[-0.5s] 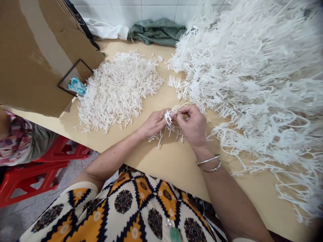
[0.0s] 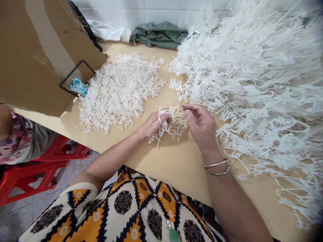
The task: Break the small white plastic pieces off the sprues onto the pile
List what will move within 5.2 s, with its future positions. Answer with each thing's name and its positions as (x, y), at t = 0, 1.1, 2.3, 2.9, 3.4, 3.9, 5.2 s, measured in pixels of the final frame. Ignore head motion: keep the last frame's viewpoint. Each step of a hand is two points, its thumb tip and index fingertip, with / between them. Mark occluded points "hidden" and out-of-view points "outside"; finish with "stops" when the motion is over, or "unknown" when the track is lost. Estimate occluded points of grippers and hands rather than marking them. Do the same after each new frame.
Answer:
white branching plastic sprue: (167, 126) (168, 125) (168, 116) (167, 126) stops
left hand: (170, 112)/(168, 124) (176, 114)/(167, 118) (160, 99)/(168, 106) (177, 117)/(171, 121) (177, 119)/(171, 121) (177, 120)/(169, 122) (177, 118)/(168, 119)
right hand: (183, 112)/(182, 107) (183, 113)/(182, 106) (191, 119)/(189, 120) (179, 118)/(180, 112) (177, 118)/(178, 118) (182, 113)/(181, 114) (176, 119)/(177, 117)

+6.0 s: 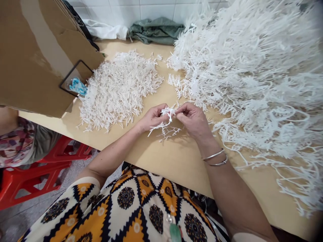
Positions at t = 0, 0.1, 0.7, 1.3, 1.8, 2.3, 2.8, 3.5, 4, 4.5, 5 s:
white branching plastic sprue: (167, 121) (167, 121) (169, 126) (169, 125) (169, 122) (170, 123) (171, 126) (173, 127) (173, 126) (175, 125) (176, 125)
left hand: (177, 119)/(167, 117) (177, 120)/(167, 118) (180, 120)/(170, 120) (181, 119)/(171, 120) (178, 113)/(170, 118) (180, 115)/(172, 118) stops
right hand: (176, 115)/(177, 114) (180, 112)/(183, 110) (176, 115)/(176, 112) (180, 114)/(179, 115) (180, 112)/(178, 103) (185, 107)/(177, 108) (181, 111)/(182, 115) (177, 115)/(176, 111) (181, 116)/(181, 117) (189, 108)/(185, 109) (176, 116)/(177, 113)

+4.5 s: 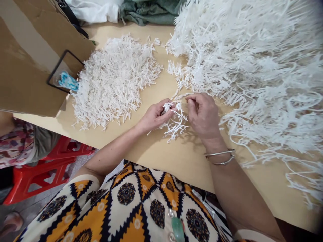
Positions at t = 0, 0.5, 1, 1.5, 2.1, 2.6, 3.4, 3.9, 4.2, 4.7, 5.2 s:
white branching plastic sprue: (174, 120) (175, 121) (175, 119) (173, 122) (171, 115) (174, 112) (175, 109) (173, 113) (179, 116) (178, 120) (178, 122)
left hand: (178, 111)/(173, 113) (177, 112)/(172, 113) (176, 111)/(172, 112) (180, 116)/(175, 116) (174, 104)/(167, 104) (175, 107)/(172, 102) (170, 100)/(165, 92) (165, 98)/(164, 95) (167, 101)/(166, 100) (177, 110)/(173, 108) (176, 107)/(172, 106)
right hand: (190, 100)/(186, 102) (176, 110)/(177, 107) (178, 110)/(180, 109) (187, 100)/(190, 102) (203, 99)/(183, 99) (179, 107)/(179, 101) (186, 104)/(185, 105) (180, 129)/(173, 123) (207, 107)/(187, 103) (174, 110)/(178, 105) (176, 108)/(180, 105)

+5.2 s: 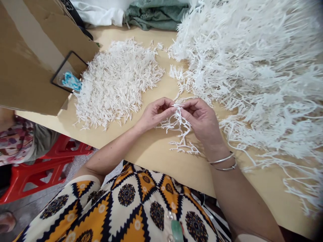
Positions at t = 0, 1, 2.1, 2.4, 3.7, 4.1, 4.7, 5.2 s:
white branching plastic sprue: (179, 124) (181, 130) (178, 132) (181, 123) (179, 124) (176, 125) (177, 130) (166, 132)
left hand: (178, 109)/(174, 109) (181, 116)/(175, 118) (183, 119)/(174, 125) (180, 112)/(171, 119) (182, 111)/(175, 109) (179, 109)/(173, 107) (183, 117)/(176, 114) (180, 121)/(174, 121)
right hand: (178, 111)/(182, 108) (203, 100)/(201, 98) (200, 101)/(201, 103) (201, 100)/(200, 97) (181, 110)/(189, 108) (179, 110)/(180, 106) (182, 110)/(181, 111) (188, 104)/(185, 107)

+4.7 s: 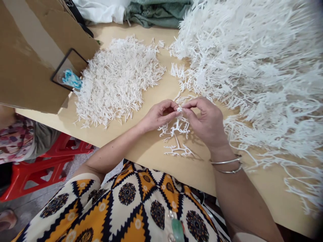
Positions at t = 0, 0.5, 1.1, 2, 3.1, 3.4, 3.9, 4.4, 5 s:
white branching plastic sprue: (178, 129) (168, 130) (174, 128) (173, 126) (176, 120) (171, 111) (170, 106) (159, 98) (162, 127)
left hand: (184, 115)/(177, 112) (182, 120)/(175, 119) (181, 108)/(176, 108) (181, 109)/(177, 107) (177, 105)/(174, 106) (166, 95)/(164, 98) (160, 90)/(161, 93) (146, 83)/(151, 85) (171, 129)/(172, 131)
right hand: (183, 109)/(183, 110) (189, 102)/(186, 106) (182, 110)/(180, 107) (178, 112)/(179, 106) (202, 99)/(198, 96) (208, 97)/(205, 94) (197, 99)/(190, 102) (192, 120)/(187, 122) (168, 118)/(163, 104)

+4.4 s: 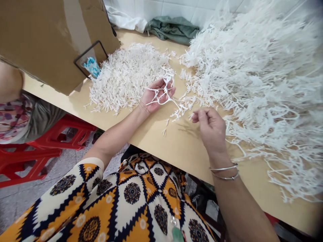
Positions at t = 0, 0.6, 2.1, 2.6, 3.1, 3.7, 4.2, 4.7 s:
white branching plastic sprue: (168, 95) (168, 121) (137, 163) (137, 163) (137, 163) (130, 164) hidden hidden
white branching plastic sprue: hidden hidden hidden (232, 129) (232, 129) (226, 131) (231, 132) (209, 96)
left hand: (162, 77)/(167, 79) (184, 113)/(182, 118) (235, 118)/(238, 117) unknown
right hand: (201, 109)/(194, 114) (174, 113)/(171, 101) (177, 110)/(171, 100) (176, 110)/(171, 101) (177, 122)/(166, 118) (141, 163)/(135, 166) (240, 120)/(231, 118) (231, 106)/(237, 93)

